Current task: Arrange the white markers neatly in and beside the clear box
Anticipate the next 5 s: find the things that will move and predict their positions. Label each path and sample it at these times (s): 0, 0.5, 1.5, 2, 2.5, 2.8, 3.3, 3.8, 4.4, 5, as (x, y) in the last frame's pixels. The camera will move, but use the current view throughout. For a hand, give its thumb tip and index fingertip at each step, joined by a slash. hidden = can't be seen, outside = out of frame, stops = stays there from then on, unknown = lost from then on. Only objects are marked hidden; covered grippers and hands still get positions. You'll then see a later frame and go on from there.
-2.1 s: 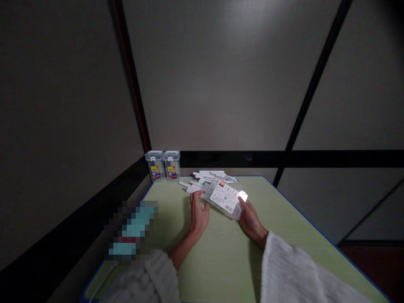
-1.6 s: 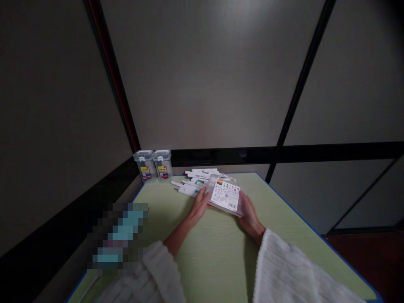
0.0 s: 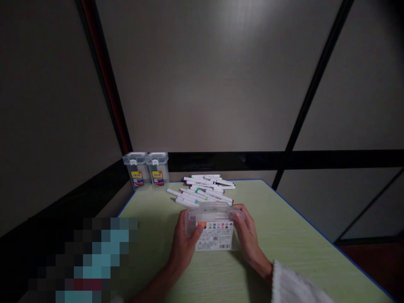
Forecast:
clear plastic marker case: (213, 228) (212, 230) (212, 236) (213, 240) (212, 241) (205, 233) (207, 225) (207, 215) (208, 221) (204, 221)
left hand: (202, 222)/(196, 215) (201, 223)/(196, 216) (196, 227)/(196, 220) (196, 234)/(198, 228) (188, 221)/(192, 233) (174, 211)/(178, 222) (177, 209)/(183, 211) (197, 222)/(183, 207) (194, 214)/(186, 203) (191, 213)/(188, 207)
right hand: (235, 214)/(231, 218) (235, 211)/(233, 221) (235, 214)/(231, 224) (242, 222)/(234, 229) (235, 224)/(230, 229) (214, 234)/(214, 219) (217, 227)/(216, 216) (232, 209)/(214, 204) (228, 238)/(216, 204) (220, 254)/(211, 207)

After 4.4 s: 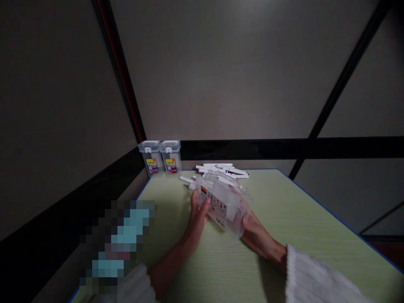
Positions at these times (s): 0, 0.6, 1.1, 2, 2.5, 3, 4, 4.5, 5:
clear plastic marker case: (222, 205) (219, 204) (219, 204) (227, 206) (234, 209) (235, 209) (234, 202) (225, 199) (225, 204)
left hand: (208, 198)/(199, 188) (206, 196)/(202, 192) (202, 195)/(206, 192) (206, 204)/(206, 188) (213, 224)/(210, 195) (214, 230)/(210, 196) (216, 209)/(205, 189) (201, 196)/(199, 186) (196, 193)/(201, 187)
right hand: (245, 220)/(231, 189) (237, 234)/(226, 191) (240, 225)/(226, 191) (261, 190)/(239, 187) (242, 199)/(244, 197) (242, 198)/(244, 200) (247, 195)/(253, 195) (250, 191)/(253, 190) (260, 187)/(259, 184)

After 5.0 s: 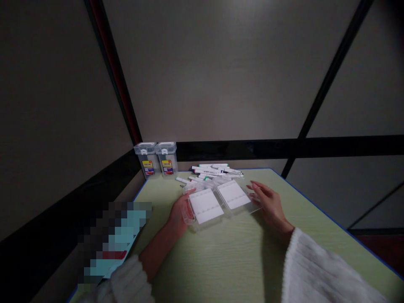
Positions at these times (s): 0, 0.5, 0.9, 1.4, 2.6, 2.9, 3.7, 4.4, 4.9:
clear plastic marker case: (220, 203) (220, 206) (225, 219) (224, 220) (225, 221) (225, 220) (221, 223) stops
left hand: (193, 193)/(197, 187) (190, 194)/(199, 190) (196, 200)/(204, 197) (197, 202)/(197, 198) (197, 208)/(198, 198) (198, 209)/(198, 198) (197, 206)/(196, 191) (200, 201)/(200, 192) (202, 203)/(203, 197)
right hand: (253, 186)/(252, 182) (250, 188)/(248, 186) (249, 189)/(247, 188) (245, 195)/(243, 192) (245, 201)/(243, 200) (245, 201)/(243, 200) (244, 202)/(242, 202) stops

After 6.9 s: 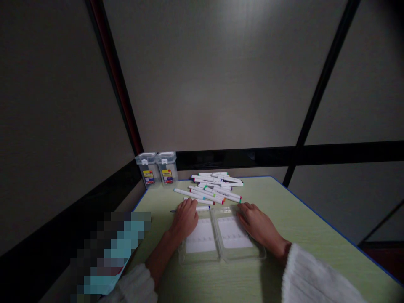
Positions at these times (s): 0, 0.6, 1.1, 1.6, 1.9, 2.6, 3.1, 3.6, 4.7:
white marker with blue cap: (191, 209) (190, 210) (189, 210) (188, 210) (188, 210) (190, 209) (209, 228) (212, 224) (211, 224)
left hand: (194, 212)/(198, 207) (194, 212)/(198, 211) (194, 213)/(198, 212) (193, 213)/(197, 211) (195, 213)/(197, 212) (194, 209)/(203, 210) (218, 226)/(217, 228) (220, 229)/(225, 225) (208, 210)/(210, 206)
right hand: (241, 214)/(239, 213) (240, 214)/(238, 212) (240, 214)/(238, 212) (240, 214)/(238, 211) (240, 214)/(238, 212) (244, 211)/(241, 207) (222, 239)/(217, 237) (220, 245)/(226, 256) (221, 245)/(227, 255)

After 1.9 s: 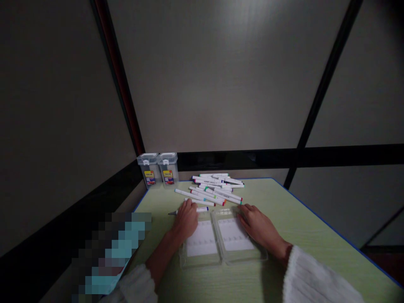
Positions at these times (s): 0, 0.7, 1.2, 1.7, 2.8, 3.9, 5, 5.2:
white marker with blue cap: (189, 211) (191, 209) (210, 229) (212, 225) (212, 225) (200, 230) (199, 234) (199, 234)
left hand: (196, 214)/(198, 213) (195, 210)/(203, 211) (218, 227)/(218, 229) (221, 230)/(225, 226) (209, 211)/(210, 207) (198, 210)/(197, 217) (196, 216)/(195, 217) (196, 216)/(195, 218)
right hand: (241, 215)/(239, 214) (245, 212)/(242, 209) (222, 240)/(218, 238) (221, 246)/(227, 257) (221, 246)/(227, 257) (204, 254)/(200, 252) (201, 261)/(199, 264) (202, 261)/(200, 264)

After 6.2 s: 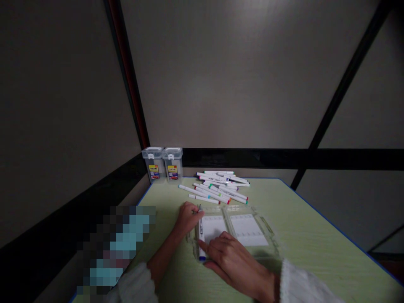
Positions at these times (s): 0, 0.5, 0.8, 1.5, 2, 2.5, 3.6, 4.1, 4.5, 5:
white marker with blue cap: (202, 233) (201, 232) (202, 233) (202, 233) (201, 229) (206, 219) (265, 192) (269, 197) (273, 197) (280, 197)
left hand: (200, 213)/(197, 214) (200, 213)/(198, 215) (201, 213)/(198, 215) (201, 212)/(199, 211) (202, 204)/(197, 210) (203, 199)/(197, 206) (202, 206)/(199, 206) stops
right hand: (206, 266)/(197, 246) (205, 265)/(196, 249) (205, 264)/(197, 249) (207, 264)/(197, 247) (207, 263)/(198, 249) (212, 248)/(202, 233) (271, 206)/(262, 200) (268, 208)/(268, 202) (269, 208)/(271, 202) (274, 209)/(276, 204)

